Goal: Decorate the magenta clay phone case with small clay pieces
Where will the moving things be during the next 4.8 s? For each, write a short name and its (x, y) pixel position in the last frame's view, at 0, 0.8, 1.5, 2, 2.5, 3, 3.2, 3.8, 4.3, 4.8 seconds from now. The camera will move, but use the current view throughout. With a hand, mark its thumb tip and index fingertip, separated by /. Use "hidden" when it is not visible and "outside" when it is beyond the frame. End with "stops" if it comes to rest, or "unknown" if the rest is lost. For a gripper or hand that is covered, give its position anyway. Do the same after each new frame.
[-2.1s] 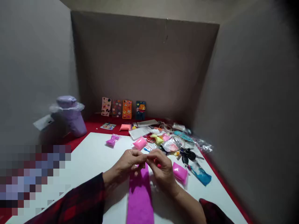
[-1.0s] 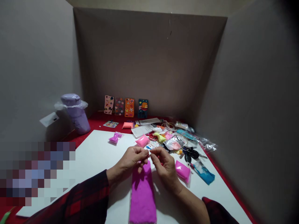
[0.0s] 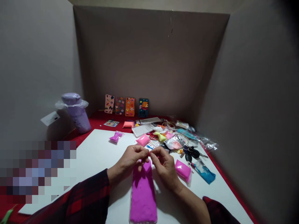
right hand: (151, 153)/(151, 156) (150, 154)/(149, 156) (152, 154)/(151, 156) (153, 156)/(148, 152) (154, 158)/(147, 148) (154, 157)/(149, 147) (151, 156)/(148, 152) (153, 154)/(149, 154) stops

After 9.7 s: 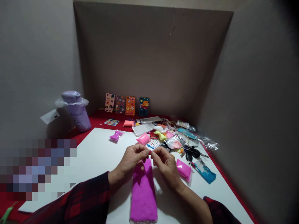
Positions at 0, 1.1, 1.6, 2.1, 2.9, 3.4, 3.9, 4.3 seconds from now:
left hand: (151, 150)/(148, 154) (150, 148)/(149, 153) (151, 149)/(149, 153) (152, 150)/(151, 149) (155, 154)/(153, 152) (154, 153)/(153, 151) (153, 152)/(150, 154) (152, 149)/(149, 154)

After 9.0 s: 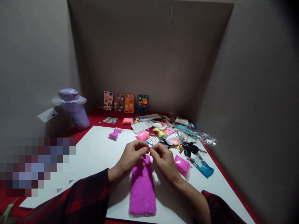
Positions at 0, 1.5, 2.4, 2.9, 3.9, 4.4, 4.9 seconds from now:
right hand: (151, 148)/(151, 154) (152, 149)/(151, 153) (154, 150)/(150, 150) (153, 147)/(150, 147) (150, 147)/(152, 154) stops

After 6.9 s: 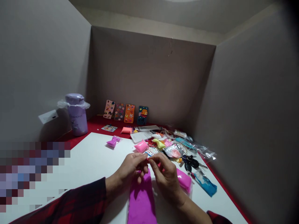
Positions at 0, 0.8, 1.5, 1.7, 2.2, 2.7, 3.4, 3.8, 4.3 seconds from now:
left hand: (150, 152)/(148, 163) (153, 157)/(149, 162) (152, 161)/(150, 163) (153, 161)/(149, 164) (152, 160)/(148, 163) (152, 158)/(149, 163) stops

